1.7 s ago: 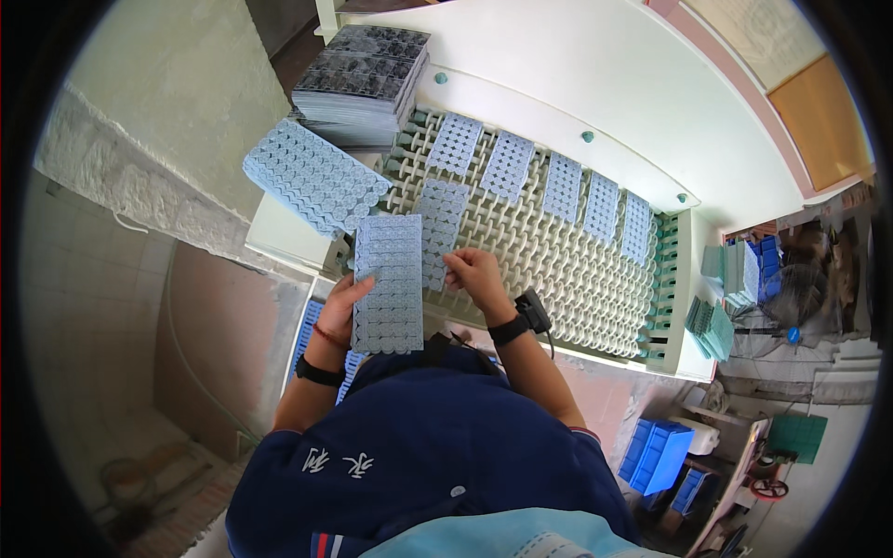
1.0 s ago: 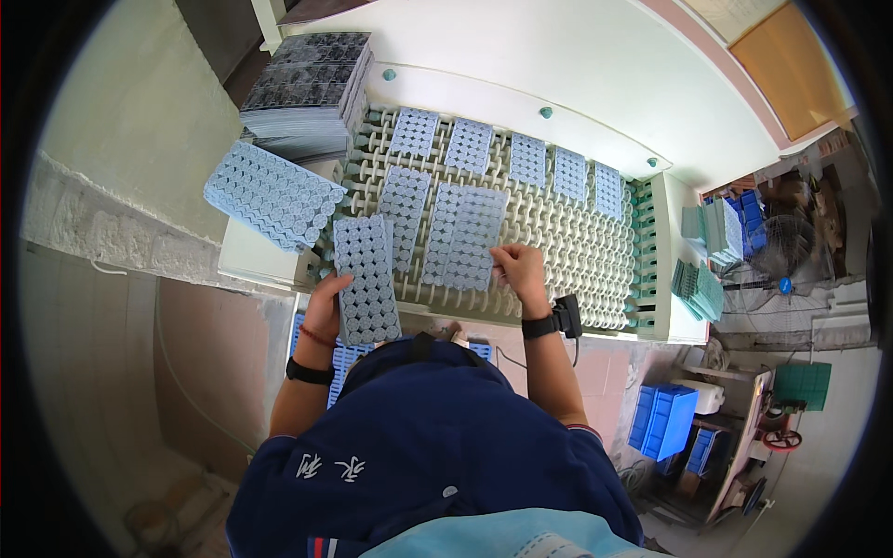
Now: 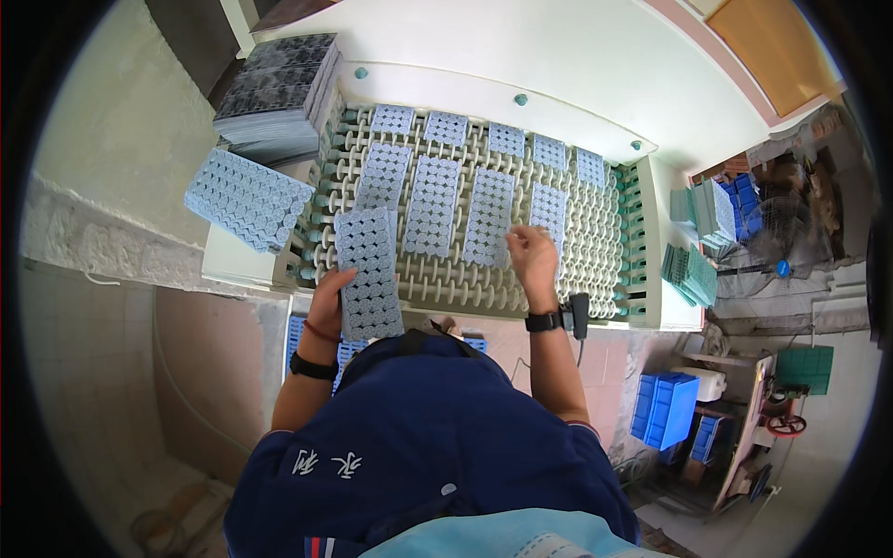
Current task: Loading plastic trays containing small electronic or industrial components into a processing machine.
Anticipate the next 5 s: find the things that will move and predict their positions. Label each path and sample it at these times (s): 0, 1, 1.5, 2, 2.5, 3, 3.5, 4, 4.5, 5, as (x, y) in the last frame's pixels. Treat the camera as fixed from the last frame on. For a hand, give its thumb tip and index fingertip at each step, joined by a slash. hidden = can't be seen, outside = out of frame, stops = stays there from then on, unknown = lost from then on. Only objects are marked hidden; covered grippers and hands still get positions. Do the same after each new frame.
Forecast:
stack of light blue perforated trays: (368, 273) (362, 293) (397, 267) (367, 276) (335, 290) (345, 281) (338, 274) (343, 274) (349, 275) (343, 288)
light blue perforated tray: hidden hidden (418, 254) (600, 213) (584, 180) stops
light blue perforated tray: hidden hidden hidden hidden (380, 242) (358, 203) stops
light blue perforated tray: hidden hidden hidden hidden hidden (355, 271) (429, 225) stops
light blue perforated tray: hidden hidden hidden hidden hidden hidden (479, 244) (494, 225) (494, 225) (494, 201)
light blue perforated tray: hidden hidden hidden hidden hidden hidden (495, 246) (542, 177) stops
light blue perforated tray: hidden hidden hidden hidden hidden hidden (498, 247) (594, 259) (582, 232) (582, 232)
left hand: (355, 273)/(378, 261) (344, 286)/(359, 270) (386, 270)/(394, 259) (343, 273)/(366, 262) (309, 301)/(326, 281) (343, 278)/(349, 268) (330, 272)/(338, 263) (333, 273)/(343, 264) (339, 273)/(351, 264) (327, 290)/(341, 274)
right hand: (510, 241)/(517, 236) (341, 259)/(330, 245) (449, 273)/(451, 278) (617, 234)/(618, 240) (405, 263)/(404, 267) (400, 273)/(403, 279) (519, 258)/(523, 266) (611, 272)/(616, 278) (448, 257)/(456, 232) (477, 243)/(490, 218)

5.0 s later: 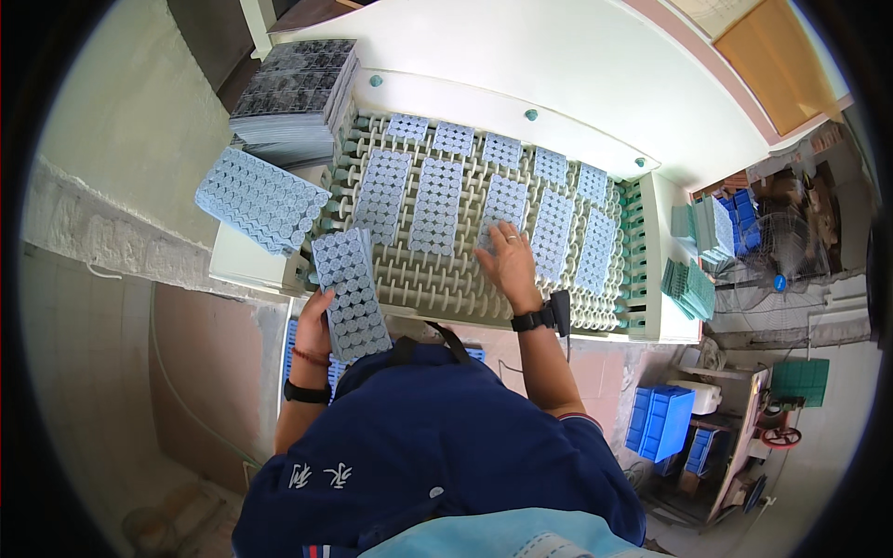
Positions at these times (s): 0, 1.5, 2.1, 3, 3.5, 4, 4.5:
light blue perforated tray: (502, 213) (503, 169) stops
light blue perforated tray: hidden (416, 283) (452, 168) stops
light blue perforated tray: hidden hidden (480, 276) (504, 178) stops
light blue perforated tray: hidden hidden (488, 279) (554, 196) stops
light blue perforated tray: hidden hidden (491, 280) (509, 246) (602, 270) (602, 213) (602, 213)
left hand: (334, 296)/(348, 281) (334, 293)/(348, 279) (354, 291)/(364, 279) (343, 294)/(357, 285) (321, 282)/(348, 272) (320, 295)/(343, 280) (330, 290)/(352, 281)
right hand: (482, 254)/(495, 230) (451, 298)/(455, 296) (514, 292)/(515, 296) (489, 269)/(504, 252) (574, 288)/(584, 282) (391, 280)/(389, 252) (395, 277)/(398, 272)

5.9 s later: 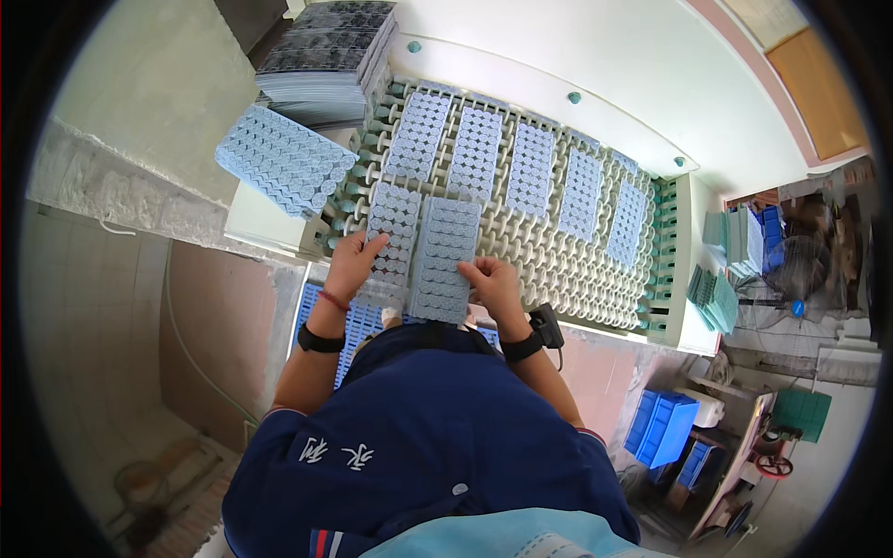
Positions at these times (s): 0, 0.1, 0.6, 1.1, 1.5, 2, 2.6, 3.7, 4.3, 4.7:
stack of light blue perforated trays: (444, 259) (453, 261) (536, 260) (594, 275) (624, 288) (533, 249) (459, 246) (448, 241) hidden hidden
light blue perforated tray: (389, 244) (392, 237) (402, 215) (402, 215) (410, 196) (453, 92) stops
light blue perforated tray: (437, 258) (447, 259) (461, 236) (481, 154) stops
light blue perforated tray: hidden hidden (527, 253) (553, 149) stops
light blue perforated tray: hidden hidden hidden (586, 266) (606, 153) stops
light blue perforated tray: hidden hidden hidden hidden (620, 283) (646, 177) stops
light blue perforated tray: hidden hidden hidden hidden hidden hidden hidden hidden (412, 237) (396, 226)
left hand: (387, 242)/(391, 244) (386, 242)/(373, 227) (448, 312)/(462, 268) (446, 293)/(455, 244) (426, 275)/(415, 223) (446, 266)/(455, 249) (435, 277)/(448, 272) (428, 276)/(438, 267) (407, 279)/(414, 270) (395, 275)/(379, 237)
right hand: (461, 268)/(462, 276) (471, 272)/(477, 278) (552, 272)/(555, 279) (607, 286)/(608, 294) (637, 299)/(638, 305) (550, 266)/(549, 268) (479, 261)/(474, 269) (477, 265)/(470, 271) (469, 271)/(464, 275) (464, 284)/(478, 262)

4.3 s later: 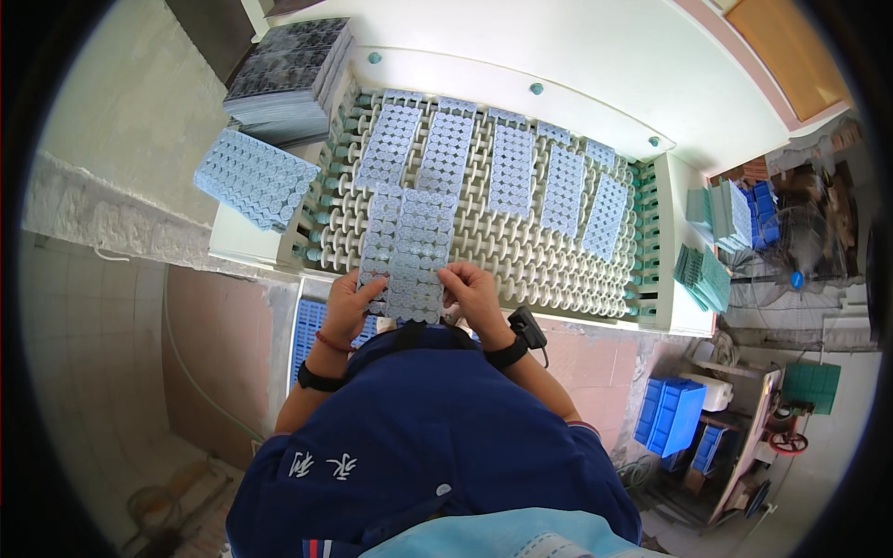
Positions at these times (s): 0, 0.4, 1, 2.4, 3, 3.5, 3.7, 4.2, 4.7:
stack of light blue perforated trays: (257, 177) (257, 177) (257, 177) (423, 244) (403, 251) (399, 249) (408, 248) (387, 252) (383, 258)
light blue perforated tray: (382, 246) (360, 236) (395, 147) stops
light blue perforated tray: (421, 255) (426, 251) (456, 160) stops
light blue perforated tray: hidden hidden hidden (421, 228) (525, 181) stops
light blue perforated tray: hidden hidden hidden hidden hidden (558, 223) (556, 155) stops
light blue perforated tray: hidden hidden hidden hidden hidden hidden hidden (605, 218) (601, 171)
left hand: (383, 288)/(389, 278) (373, 285)/(353, 249) (393, 281)/(371, 248) (410, 240)/(419, 223) (391, 251)/(399, 234) (381, 249)/(397, 233) (394, 250)/(403, 236) (363, 252)/(379, 237) (370, 264)/(377, 250)
right hand: (443, 275)/(439, 279) (440, 288)/(452, 265) (387, 255)/(407, 197) (463, 269)/(466, 268) (457, 261)/(461, 258) (572, 243)/(578, 243) (503, 250)/(513, 244) (615, 248)/(617, 249) (428, 271)/(431, 270)

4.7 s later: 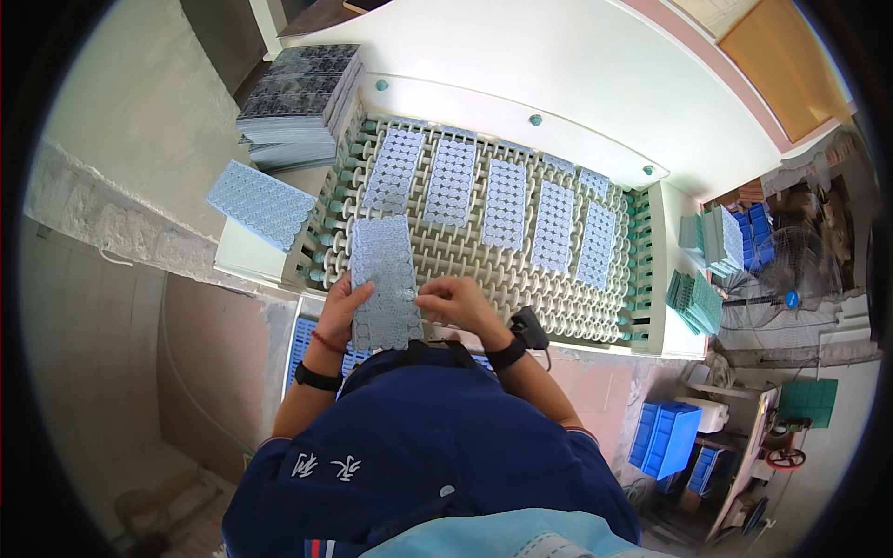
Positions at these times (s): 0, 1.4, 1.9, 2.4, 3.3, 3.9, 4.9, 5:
stack of light blue perforated trays: (384, 282) (354, 281) (391, 280) (403, 276) (401, 277) (369, 291) (350, 295) (350, 293)
light blue perforated tray: (389, 280) (393, 155) stops
light blue perforated tray: hidden (479, 269) (496, 181) stops
light blue perforated tray: hidden hidden (454, 267) (540, 201) stops
light blue perforated tray: hidden hidden hidden hidden hidden (386, 278) (373, 206) (373, 206)
light blue perforated tray: hidden hidden hidden hidden hidden hidden (366, 285) (403, 277)
left hand: (371, 288)/(378, 274) (342, 282)/(348, 272) (382, 281)/(393, 269) (387, 281)/(396, 265) (385, 284)/(392, 267) (361, 291)/(366, 280) (338, 289)/(348, 279) (328, 286)/(342, 276)
right hand: (427, 296)/(430, 296) (514, 291)/(519, 296) (487, 296)/(483, 300) (495, 293)/(497, 292) (492, 290)/(501, 284) (427, 300)/(431, 305) (412, 299)/(412, 308) (444, 294)/(443, 301)

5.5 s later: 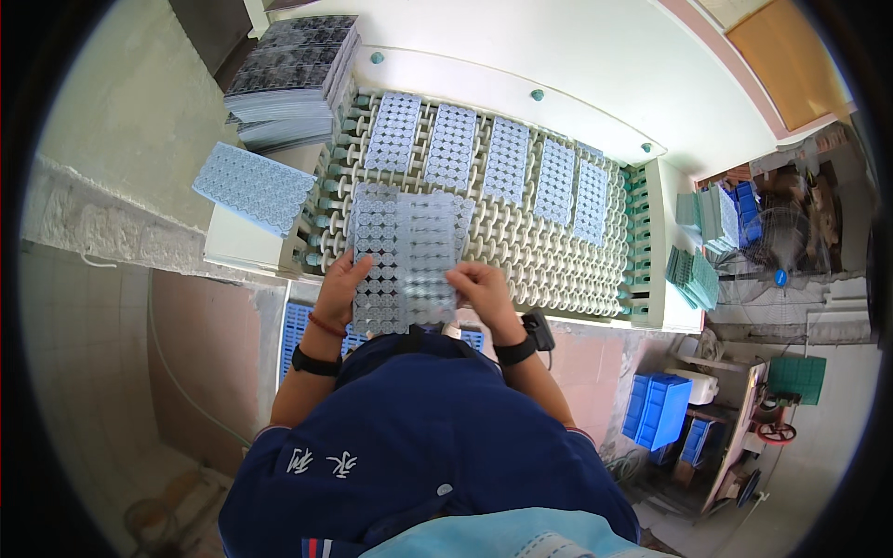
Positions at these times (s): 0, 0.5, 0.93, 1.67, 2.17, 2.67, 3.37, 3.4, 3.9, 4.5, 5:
stack of light blue perforated trays: (380, 265) (402, 264) (388, 265) (380, 262) (377, 265) (357, 268) (346, 279) (345, 280) (358, 283) (345, 273) (369, 303)
light blue perforated tray: (428, 258) (496, 186) stops
light blue perforated tray: hidden (420, 263) (555, 257) (558, 225) stops
light blue perforated tray: hidden hidden hidden (581, 252) (595, 257) (587, 225) stops
light blue perforated tray: hidden hidden hidden (578, 253) (592, 257) (606, 256) (415, 262) (407, 262) (381, 222) stops
light blue perforated tray: hidden hidden hidden hidden hidden hidden hidden hidden (361, 283) (427, 263) (427, 263)
left hand: (370, 262)/(381, 251) (387, 267)/(395, 250) (368, 266)/(383, 249) (374, 263)/(380, 250) (350, 264)/(370, 249) (336, 279)/(348, 254) (330, 291)/(336, 269) (330, 292)/(335, 270) (347, 289)/(349, 270) (330, 269)/(343, 257) (360, 283)/(379, 278)
right hand: (451, 277)/(450, 283) (437, 289)/(440, 285) (562, 280)/(569, 282) (591, 274)/(585, 279) (601, 282)/(613, 285) (618, 280)/(614, 283) (441, 288)/(442, 293) (431, 289)/(433, 295) (391, 291)/(392, 300) (469, 273)/(474, 281) (490, 277)/(494, 282)

